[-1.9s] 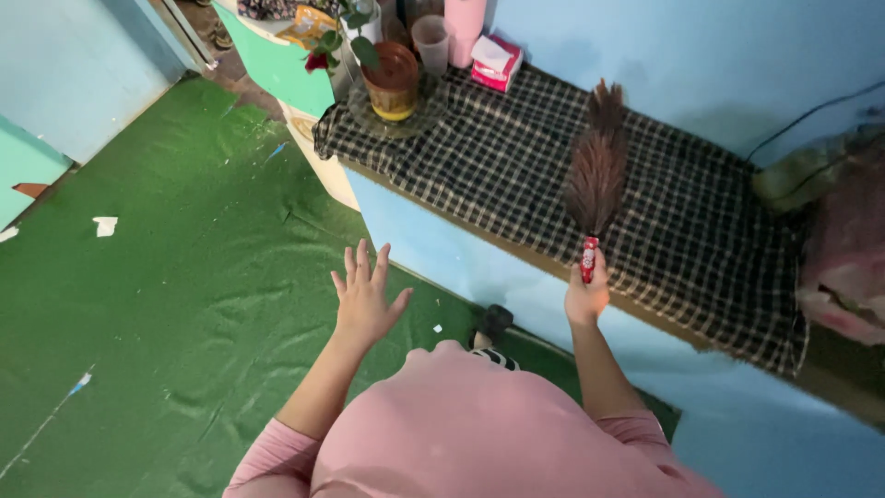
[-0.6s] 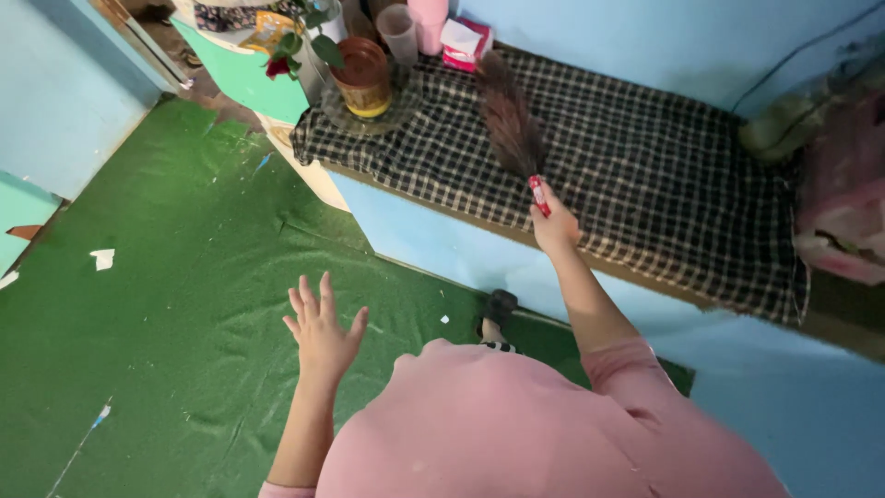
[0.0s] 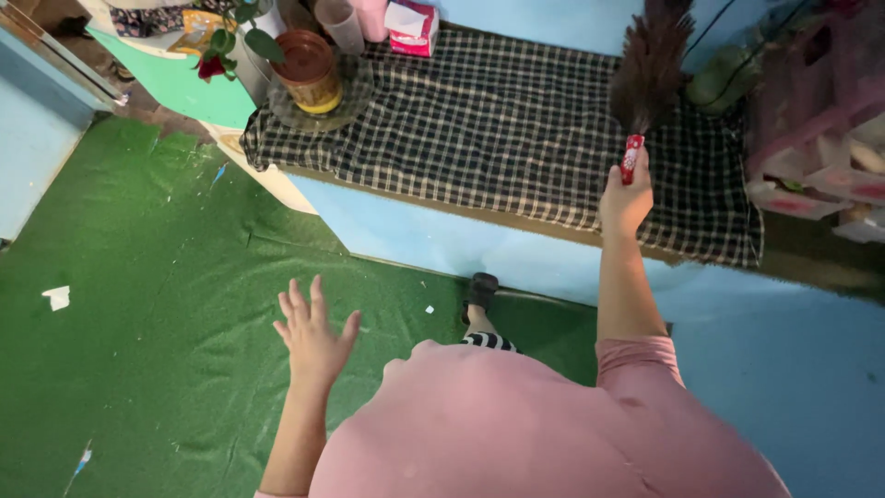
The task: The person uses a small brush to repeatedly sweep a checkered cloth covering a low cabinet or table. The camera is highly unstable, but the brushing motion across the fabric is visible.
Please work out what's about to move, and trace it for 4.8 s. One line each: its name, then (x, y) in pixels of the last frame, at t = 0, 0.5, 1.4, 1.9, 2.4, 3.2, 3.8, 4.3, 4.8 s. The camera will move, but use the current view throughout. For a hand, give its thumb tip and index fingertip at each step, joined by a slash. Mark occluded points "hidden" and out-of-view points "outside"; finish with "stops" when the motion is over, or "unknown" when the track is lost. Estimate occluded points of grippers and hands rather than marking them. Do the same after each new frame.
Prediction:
brown feather duster with red handle: (646, 83) (598, 59) (690, 89) (499, 90) (671, 173) (503, 123) (532, 94) (430, 156) (549, 110)
left hand: (358, 314)/(314, 278) (344, 299)/(295, 266) (374, 295)/(335, 259) (365, 285)/(318, 252) (364, 334)/(326, 293) (425, 301)/(382, 268) (443, 297)/(396, 273) (439, 330)/(390, 313) (419, 371)/(366, 356)
right hand: (612, 167)/(637, 145) (584, 141)/(604, 120) (650, 166)/(678, 150) (525, 172)/(538, 148) (615, 239)/(633, 231) (539, 195)/(537, 171) (553, 162)/(555, 142) (500, 203)/(493, 184) (565, 170)/(566, 153)

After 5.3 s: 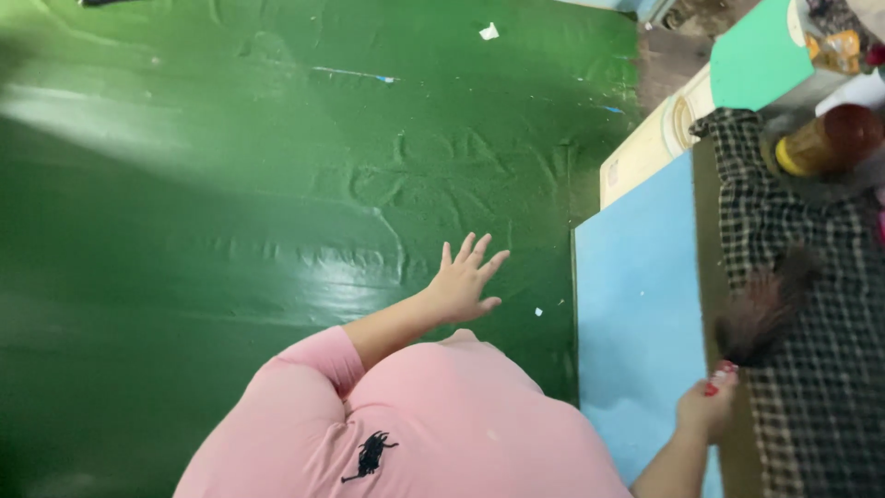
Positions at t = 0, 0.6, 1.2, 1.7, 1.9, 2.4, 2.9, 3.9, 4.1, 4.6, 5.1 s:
brown feather duster with red handle: (758, 318) (771, 456) outside (734, 331) (850, 422) (784, 381) (844, 467) (759, 342) (798, 383) (784, 378) outside
left hand: (493, 303)/(504, 253) (442, 304)/(459, 256) (482, 314)/(502, 264) (529, 320)/(553, 273) (550, 324)/(576, 279) (644, 369)/(681, 331) (671, 413)/(711, 380) (668, 378)/(704, 344) (671, 381)/(706, 346) (680, 384)/(713, 351) (689, 355)/(720, 317)
right hand: (706, 391)/(731, 376) (670, 458)/(687, 460) (700, 477)/(705, 481) (695, 415)/(713, 401) (736, 455)/(771, 461) (718, 445)/(746, 439) (732, 472)/(768, 482) (704, 414)/(726, 404) (744, 447)/(751, 453) (709, 429)/(735, 428) (765, 486)/outside

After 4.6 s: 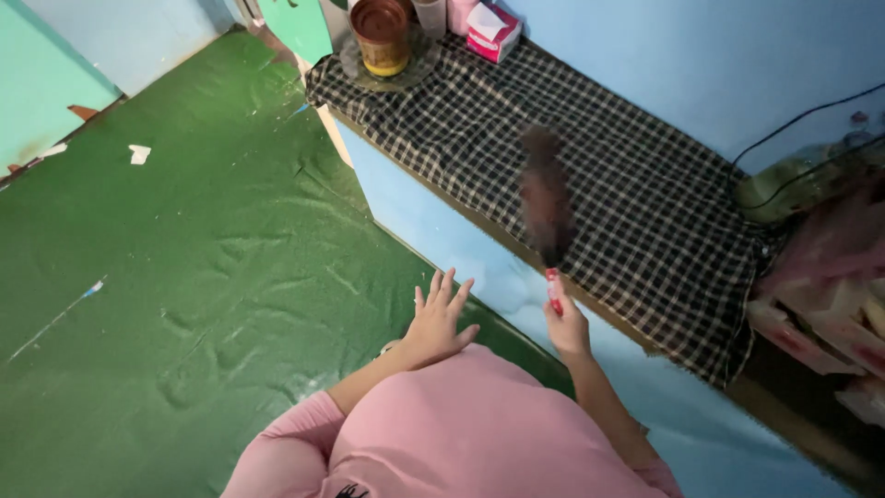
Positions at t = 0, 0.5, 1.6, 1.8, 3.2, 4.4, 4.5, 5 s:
brown feather duster with red handle: (546, 219) (667, 231) (531, 216) (634, 201) (492, 234) (667, 217) (676, 226) (472, 217)
left hand: (475, 331)/(470, 281) (453, 311)/(440, 261) (454, 304)/(438, 252) (453, 309)/(438, 256) (452, 321)/(438, 270) (476, 336)/(466, 282) (465, 336)/(453, 283) (435, 326)/(421, 274)
right hand: (548, 306)/(560, 283) (615, 294)/(637, 279) (561, 305)/(572, 276) (612, 281)/(634, 264) (521, 322)/(533, 293) (613, 306)/(642, 289) (608, 302)/(640, 288) (528, 304)/(534, 274)

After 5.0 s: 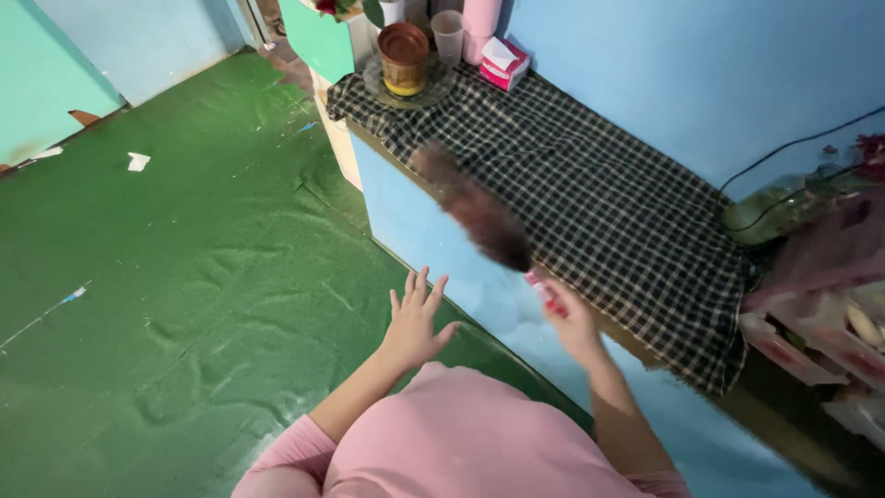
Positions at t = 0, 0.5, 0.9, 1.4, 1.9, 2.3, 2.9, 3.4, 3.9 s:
brown feather duster with red handle: (488, 227) (517, 231) (465, 219) (610, 333) (514, 241) (610, 282) (622, 296) (521, 262) (590, 278)
left hand: (455, 327)/(443, 276) (355, 345)/(334, 295) (343, 350)/(335, 296) (315, 364)/(313, 308) (327, 353)/(319, 297) (342, 343)/(331, 288) (346, 351)/(339, 296) (309, 362)/(297, 306) (312, 359)/(297, 306)
right hand: (540, 311)/(546, 282) (490, 310)/(510, 295) (482, 313)/(494, 293) (549, 378)/(571, 380) (514, 325)/(530, 310) (553, 327)/(564, 322) (583, 348)/(592, 343) (493, 335)/(514, 326) (559, 335)/(571, 324)

